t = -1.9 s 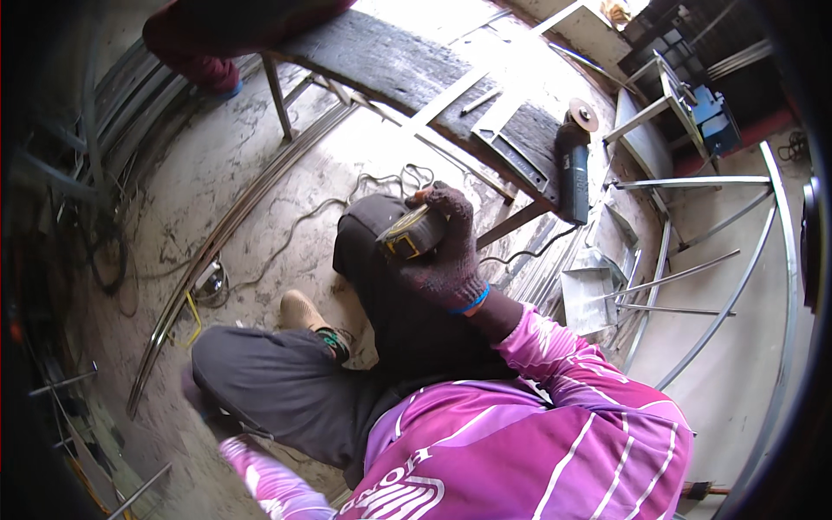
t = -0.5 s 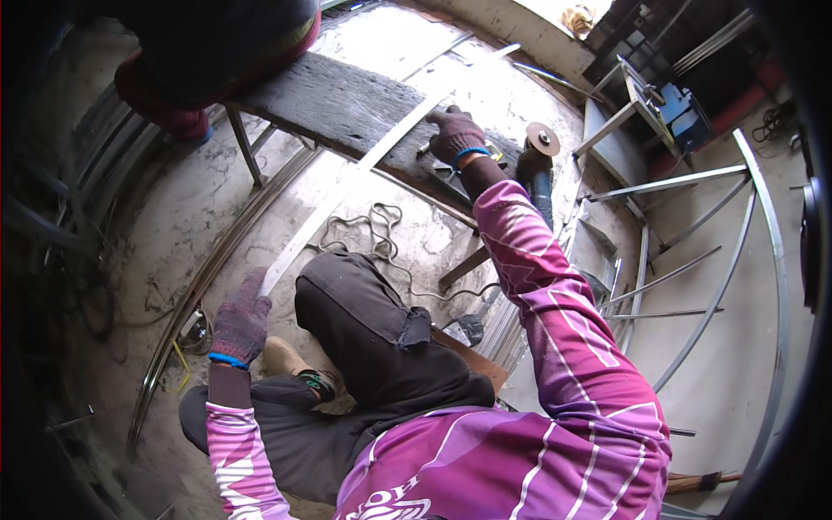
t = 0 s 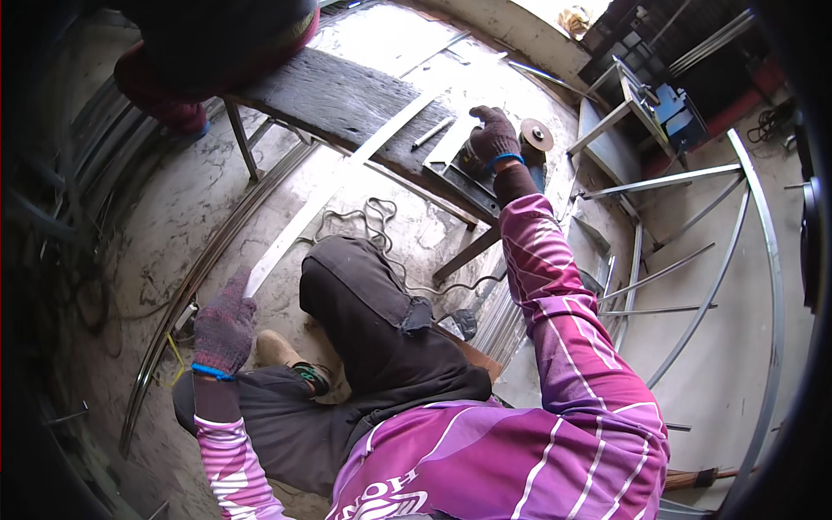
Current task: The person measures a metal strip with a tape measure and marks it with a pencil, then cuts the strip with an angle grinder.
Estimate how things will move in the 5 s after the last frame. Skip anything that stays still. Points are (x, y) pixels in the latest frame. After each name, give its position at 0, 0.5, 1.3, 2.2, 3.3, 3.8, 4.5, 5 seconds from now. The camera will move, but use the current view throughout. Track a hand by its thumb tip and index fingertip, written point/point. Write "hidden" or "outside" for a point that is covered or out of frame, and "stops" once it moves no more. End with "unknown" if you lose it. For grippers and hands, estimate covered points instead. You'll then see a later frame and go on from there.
black and yellow tape measure: (472, 156) (469, 164) (264, 242) (278, 252) (307, 204) (257, 306) (269, 292) (280, 271)
long flat metal strip: (343, 170) (298, 217) (323, 197) (304, 213) (286, 288) (276, 255) (287, 246) (245, 338)
left hand: (248, 305)/(244, 271) (216, 341)/(207, 315) (239, 344)/(234, 316) (270, 270)/(250, 242) (279, 367)/(253, 333) (245, 349)/(218, 315) (262, 313)/(240, 286) (220, 405)/(214, 395)
right hand: (475, 129)/(468, 112) (465, 153)/(471, 128) (254, 247)/(262, 216) (276, 267)/(267, 230) (293, 216)/(300, 172) (260, 322)/(237, 279) (260, 318)/(246, 266) (280, 276)/(266, 234)

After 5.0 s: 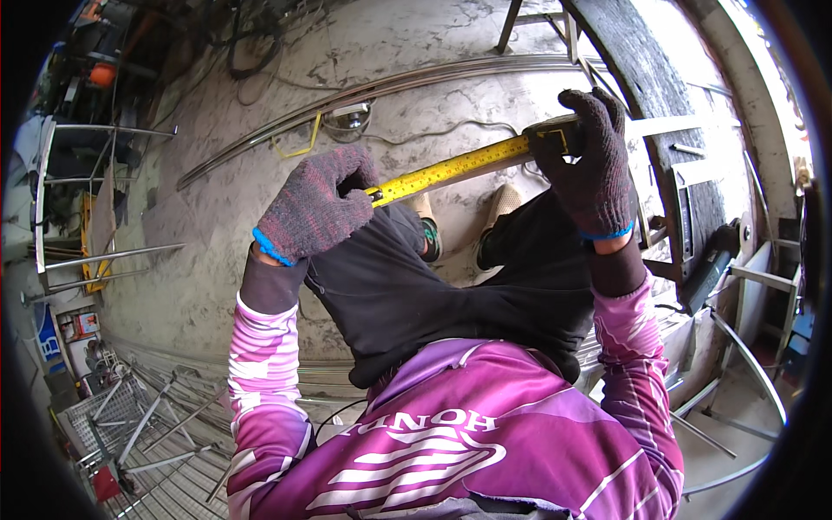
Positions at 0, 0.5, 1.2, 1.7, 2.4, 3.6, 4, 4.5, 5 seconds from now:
black and yellow tape measure: (555, 138) (566, 136) (559, 135) (645, 124) (635, 126) (633, 117) (630, 117) (638, 115) (641, 114)
long flat metal strip: (507, 161) (505, 164) (510, 163) (551, 150) (549, 152) (569, 140) (571, 137) stops
left hand: (364, 201)/(365, 187) (374, 193)/(369, 181) (379, 185)/(374, 177) (412, 173)/(408, 161) (425, 175)/(424, 163) (479, 148)/(472, 142) stops
right hand: (540, 141)/(563, 98) (551, 137)/(573, 97) (540, 142)/(563, 96) (627, 121)/(644, 94) (622, 125)/(638, 100) (630, 108)/(630, 100) (623, 111)/(634, 104) (628, 108)/(642, 85) (639, 104)/(650, 87)

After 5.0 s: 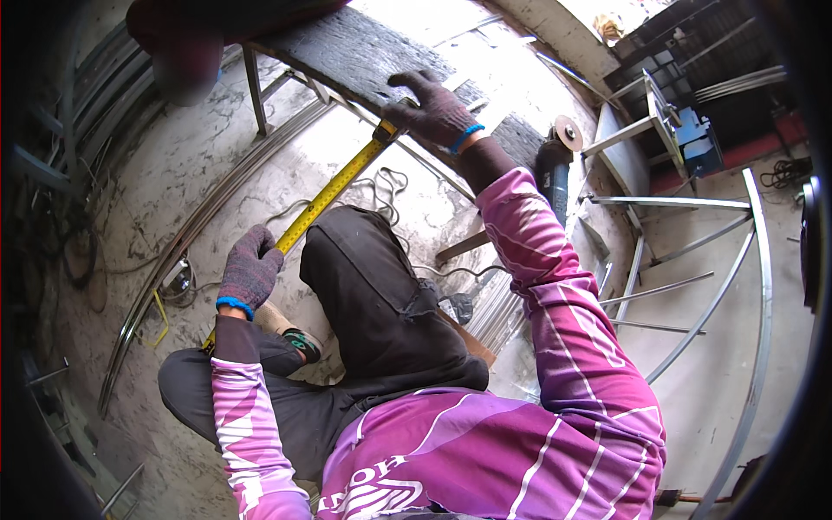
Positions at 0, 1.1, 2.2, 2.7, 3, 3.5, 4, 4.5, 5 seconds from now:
long flat metal strip: (347, 185) (331, 202) (329, 211) stops
red and white marker pen: (477, 105) (482, 64) (396, 163) (390, 173) (390, 178) stops
right hand: (387, 114)/(393, 88) (473, 83)/(470, 76) (366, 180)/(363, 167) (362, 192)/(363, 180) (359, 196)/(362, 184) stops

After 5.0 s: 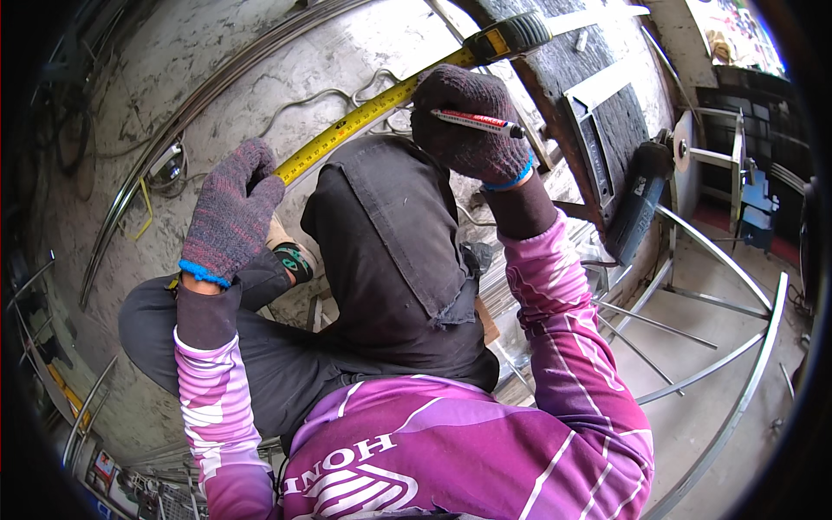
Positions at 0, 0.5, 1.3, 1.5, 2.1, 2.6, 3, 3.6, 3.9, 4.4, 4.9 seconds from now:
black and yellow tape measure: (507, 38) (509, 38) (503, 25) (512, 22) (492, 17) (550, 90) (621, 124) stops
long flat metal strip: (363, 130) (362, 131) (373, 79) (371, 80) (392, 69) (373, 60) (338, 78) (295, 108) (330, 80) (344, 71) (182, 425)
red and white marker pen: (471, 121) (485, 109) (499, 31) (498, 22) (496, 30) (565, 103) (574, 132) (578, 149) (572, 145) (603, 149) (507, 443)
steel try square: (580, 105) (580, 105) (580, 105) (580, 105) (580, 105) (580, 105) (580, 105) (580, 105) (580, 105) (595, 88) (661, 62)
left hand: (274, 182)/(268, 167) (276, 181)/(270, 168) (234, 135)/(223, 123) (255, 133)/(232, 110) (334, 97)/(315, 41) (260, 181)/(231, 102) (255, 179)/(229, 115) (247, 184)/(222, 128) (302, 160)/(298, 80) (337, 92)/(318, 67) (503, 389)/(531, 204)
right hand: (414, 128)/(423, 110) (427, 107)/(434, 91) (476, 19)/outside (484, 13)/outside (470, 8)/outside (544, 79)/(584, 43) (610, 124)/(611, 96) (583, 149)/(586, 134) (580, 142)/(583, 124) (587, 148)/(602, 130) (441, 409)/(585, 447)

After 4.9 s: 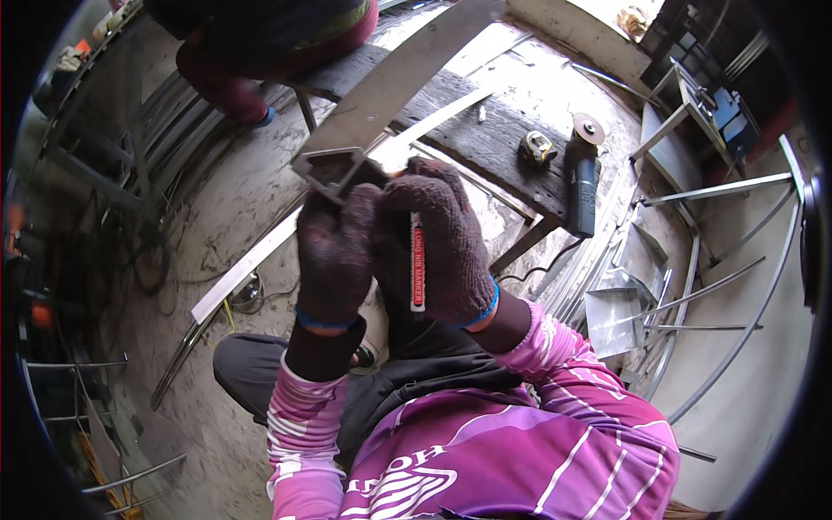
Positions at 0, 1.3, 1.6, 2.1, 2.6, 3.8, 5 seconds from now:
long flat metal strip: (289, 227) (346, 229) (345, 232) (352, 227) stops
red and white marker pen: (417, 260) (429, 145) (420, 141) (422, 161) (424, 164) (417, 168) (415, 175)
steel try square: (358, 130) (370, 217) (371, 217) (375, 215) (374, 215) (368, 215) (368, 216)
left hand: (364, 191)/(363, 163) (341, 206)/(340, 213) (343, 207)/(342, 210) (348, 206)/(342, 210) (347, 206)/(341, 208) stops
right hand: (379, 245)/(394, 196) (404, 154)/(399, 151) (397, 157)/(398, 155) (400, 176)/(399, 168) (400, 178)/(402, 173) (396, 184)/(396, 171) (394, 191)/(395, 177)

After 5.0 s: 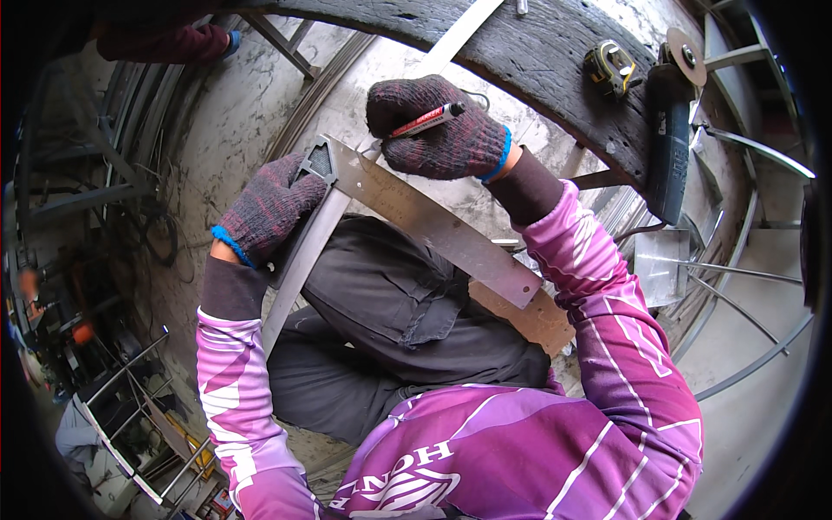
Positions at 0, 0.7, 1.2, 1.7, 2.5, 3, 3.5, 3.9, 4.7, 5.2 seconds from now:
long flat metal strip: (335, 204) (337, 204) (336, 201) (333, 158) stops
red and white marker pen: (420, 123) (415, 120) (434, 97) (570, 135) (600, 101) (608, 90) (637, 92) (612, 115) (532, 182) (582, 143)
small marker cap: (521, 6) (521, 6) (521, 6) (521, 6) (521, 6) (521, 6) (521, 6) outside (480, 140) (502, 157)
steel try square: (360, 179) (362, 180) (361, 178) (263, 176) (441, 177) (525, 38) (567, 40) (549, 83) stops
left hand: (320, 180)/(319, 175) (320, 177)/(319, 174) (321, 176)/(320, 173) (226, 197)/(227, 168) (420, 141)/(413, 117) (514, 62)/(501, 52) (570, 78)/(535, 61) (488, 160)/(475, 134) (467, 145)/(475, 131) (493, 163)/(494, 150)
right hand: (388, 156)/(387, 131) (384, 153)/(384, 127) (394, 133)/(393, 118) (519, 119)/(511, 96) (598, 75)/(614, 44) (602, 95)/(614, 60) (619, 80)/(631, 51) (512, 8)/outside (496, 160)/(503, 140) (573, 136)/(531, 147)

